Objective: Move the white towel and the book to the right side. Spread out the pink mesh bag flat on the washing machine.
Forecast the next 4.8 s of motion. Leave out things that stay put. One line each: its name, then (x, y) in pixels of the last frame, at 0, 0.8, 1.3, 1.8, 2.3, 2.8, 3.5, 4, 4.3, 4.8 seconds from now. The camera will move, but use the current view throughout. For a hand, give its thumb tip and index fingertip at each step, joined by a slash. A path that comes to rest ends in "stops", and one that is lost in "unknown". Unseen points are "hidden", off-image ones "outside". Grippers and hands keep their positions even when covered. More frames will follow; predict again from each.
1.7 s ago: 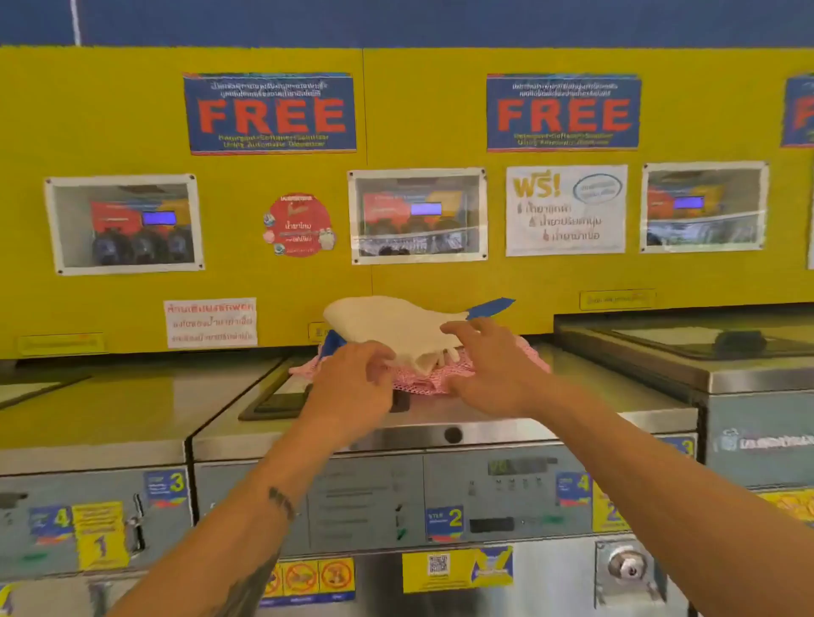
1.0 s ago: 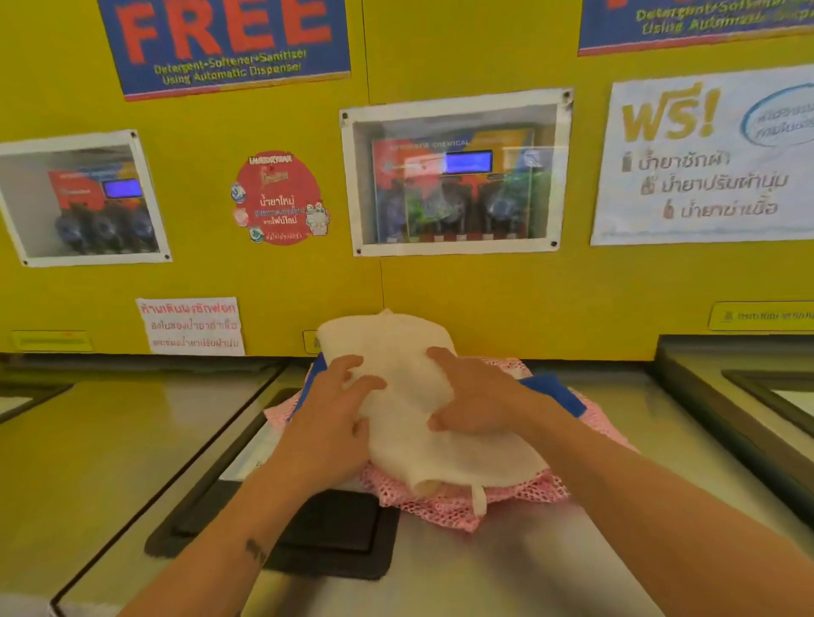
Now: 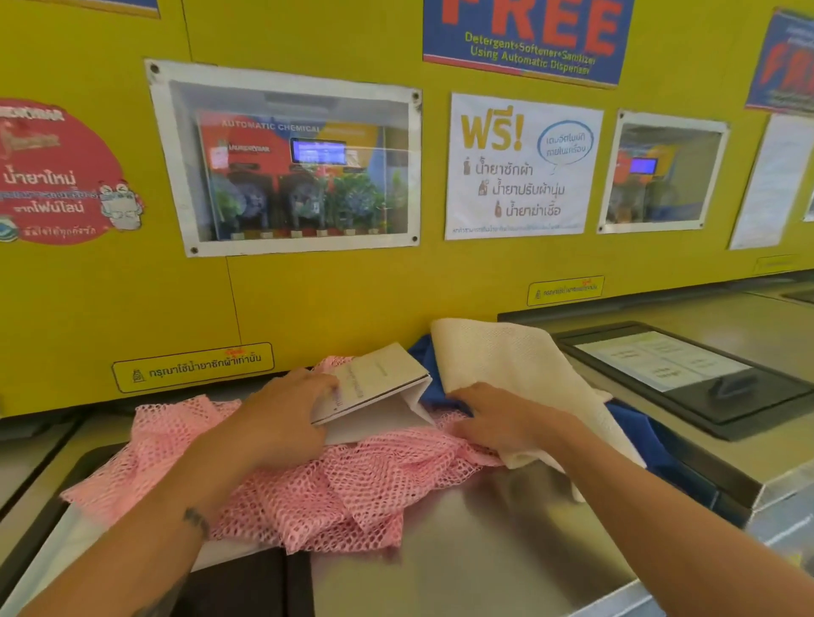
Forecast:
white towel: (528, 382) (521, 427) (521, 427) (477, 443) (446, 430) (432, 366) stops
blue cloth bag: (636, 439) (599, 454) stops
white paper booklet: (371, 385) (476, 285) (430, 386) (480, 311) (530, 321) (525, 318) (396, 352) (396, 352) (396, 352) hidden
pink mesh laundry bag: (331, 483) (331, 483) (242, 463) (201, 459) (201, 459) (201, 459) (116, 517) (31, 504) outside outside
left hand: (322, 424)/(340, 378) (401, 344)/(405, 303) (306, 449)/(328, 413) (423, 443)/(441, 444) (378, 455)/(392, 462) (371, 411)/(397, 408) (68, 441)/(80, 438) outside outside outside
right hand: (450, 422)/(444, 410) (495, 365)/(479, 305) (452, 433)/(435, 380) (506, 356)/(504, 320) (538, 362)/(544, 338) (508, 326)/(520, 282) (210, 475)/(193, 400) (113, 340)/(89, 352) (90, 345)/(66, 329) (81, 527)/(27, 489)

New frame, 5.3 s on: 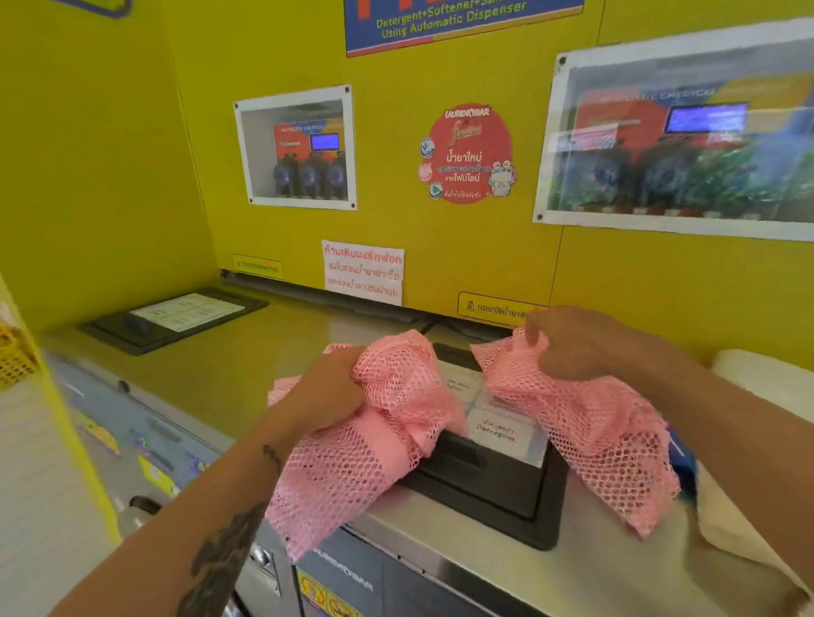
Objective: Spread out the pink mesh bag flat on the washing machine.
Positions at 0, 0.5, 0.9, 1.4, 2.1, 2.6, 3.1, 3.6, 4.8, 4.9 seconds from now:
pink mesh laundry bag: (362, 433) (411, 373) (426, 262) (364, 370) (352, 384) (367, 371) (383, 361) (354, 378) (375, 356) (372, 355)
pink mesh laundry bag: (598, 426) (612, 436) (493, 381) stops
left hand: (360, 388)/(384, 369) (416, 297)/(414, 287) (352, 211)/(356, 201) (322, 343)/(344, 312) (358, 315)/(361, 314) (397, 421)/(406, 395) (308, 359)/(321, 349) (265, 295)/(279, 276) (404, 391)/(408, 331) (395, 411)/(407, 346)
right hand: (546, 355)/(534, 353) (539, 371)/(533, 337) (484, 270)/(481, 243) (424, 412)/(407, 377) (462, 343)/(450, 335) (461, 348)/(463, 337) (407, 389)/(408, 365) (406, 336)/(415, 333) (446, 328)/(436, 343) (446, 339)/(431, 349)

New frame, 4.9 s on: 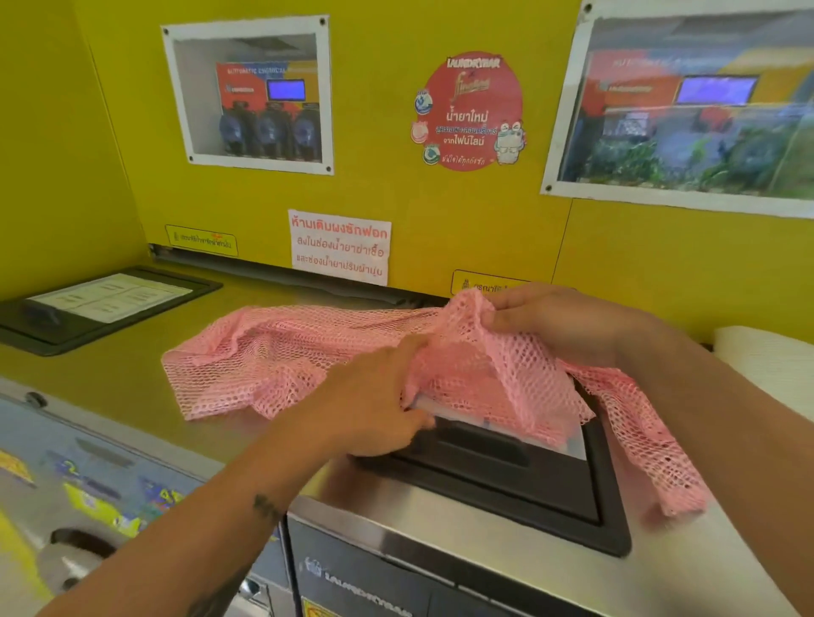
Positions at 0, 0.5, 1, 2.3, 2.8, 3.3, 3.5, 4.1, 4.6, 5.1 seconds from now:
pink mesh laundry bag: (394, 346) (384, 447) (373, 445) (376, 424) (369, 422) (375, 422) (346, 416) (309, 389) (341, 373) (349, 455)
pink mesh laundry bag: (646, 433) (646, 433) (646, 433) (646, 433) (646, 433) (646, 433) (646, 433) (646, 433) (646, 433) (667, 400)
left hand: (421, 409)/(426, 334) (388, 376)/(407, 363) (394, 372)/(409, 355) (250, 344)/(259, 319) (115, 349)/(155, 317) (317, 371)/(327, 343) (320, 373)/(315, 346) (521, 547)/(493, 519) (567, 468)/(547, 501) (754, 456)/(673, 352)
right hand: (483, 325)/(462, 336) (505, 359)/(479, 352) (470, 371)/(461, 344) (314, 320)/(331, 311) (296, 327)/(320, 311) (404, 363)/(426, 329) (462, 372)/(475, 343) (533, 429)/(535, 433) (585, 372)/(558, 360) (687, 332)/(684, 331)

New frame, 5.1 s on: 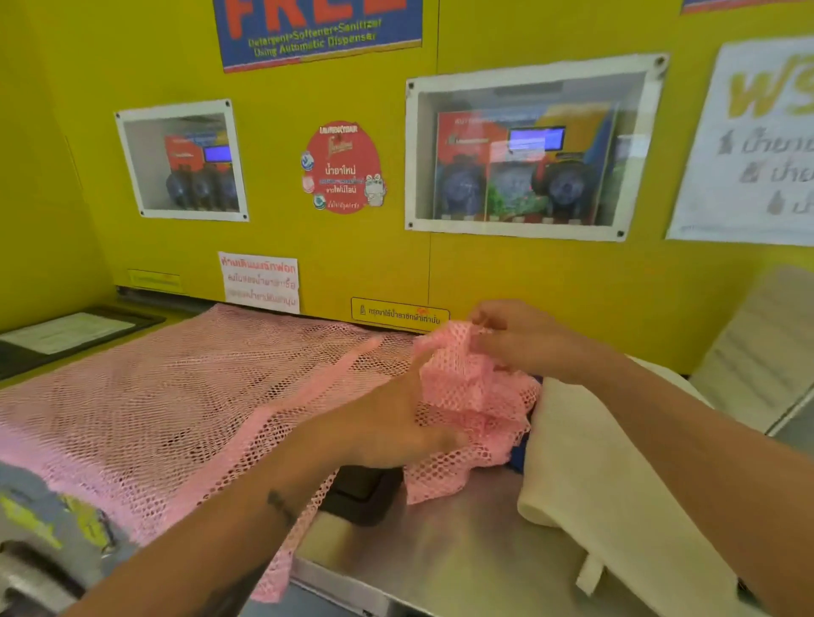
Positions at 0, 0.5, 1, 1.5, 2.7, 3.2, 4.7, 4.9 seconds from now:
pink mesh laundry bag: (471, 401) (419, 363) (348, 392) (398, 343) (339, 402) (282, 372) (283, 419) (271, 428)
left hand: (470, 437)/(449, 357) (341, 257)/(374, 211) (276, 296)/(298, 290) (243, 264)/(261, 267) (176, 286)/(183, 292) (173, 370)/(177, 365) (132, 426)/(132, 427) (204, 380)/(214, 380)
right hand: (471, 341)/(467, 340) (495, 422)/(449, 364) (377, 402)/(355, 347) (431, 283)/(439, 281) (374, 309)/(379, 310) (249, 394)/(271, 378) (258, 425)/(243, 431) (332, 348)/(327, 343)

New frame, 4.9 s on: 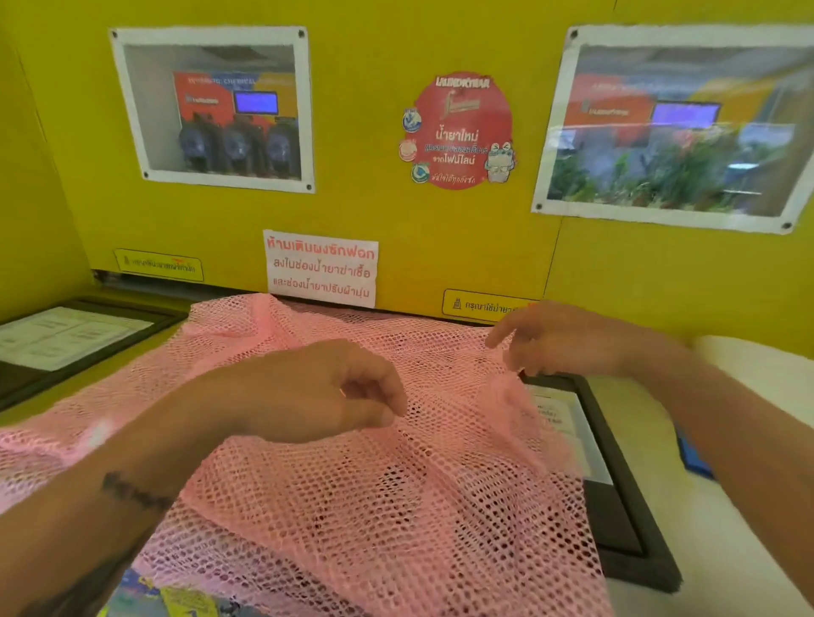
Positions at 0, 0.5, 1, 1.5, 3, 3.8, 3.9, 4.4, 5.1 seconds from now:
pink mesh laundry bag: (356, 445) (335, 398) (369, 408) (414, 398) (353, 431) (232, 421) (224, 424) (214, 413) (240, 414)
left hand: (410, 416)/(421, 415) (532, 483)/(528, 416) (553, 424)/(537, 386) (528, 378)/(507, 344) (216, 421)/(197, 390) (161, 297)/(162, 312) (181, 318)/(182, 322) (159, 303)/(155, 285) (193, 337)/(206, 332)
right hand: (509, 358)/(491, 350) (518, 355)/(531, 358) (536, 341)/(525, 338) (515, 385)/(500, 345) (311, 421)/(311, 384) (218, 377)/(216, 372) (216, 387)/(219, 384) (219, 318)/(223, 341) (240, 328)/(253, 340)

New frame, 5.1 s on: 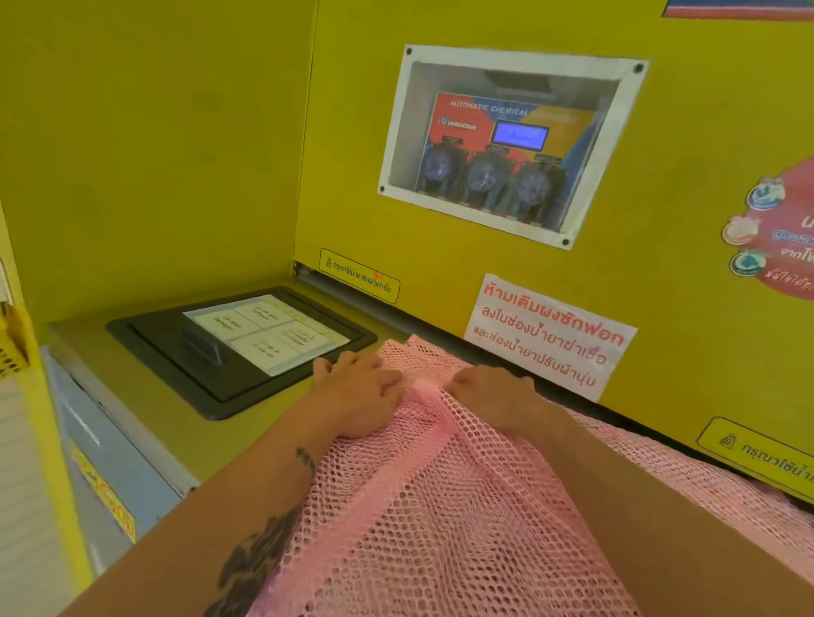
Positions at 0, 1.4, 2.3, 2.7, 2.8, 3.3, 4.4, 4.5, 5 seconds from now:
pink mesh laundry bag: hidden hidden hidden hidden hidden outside (417, 513) (400, 509) (394, 521)
pink mesh laundry bag: (458, 515) outside outside outside outside outside (421, 502) (401, 496) (393, 508)
left hand: (403, 382)/(405, 373) (250, 540)/(267, 501) outside/(383, 536) outside outside outside (228, 430)/(254, 399) (245, 433)/(269, 372) (339, 450)/(340, 410)
right hand: (448, 385)/(450, 398) (391, 520)/(390, 532) (692, 604)/(635, 513) outside outside outside (499, 307)/(498, 299) (465, 327)/(462, 316) (395, 424)/(390, 411)

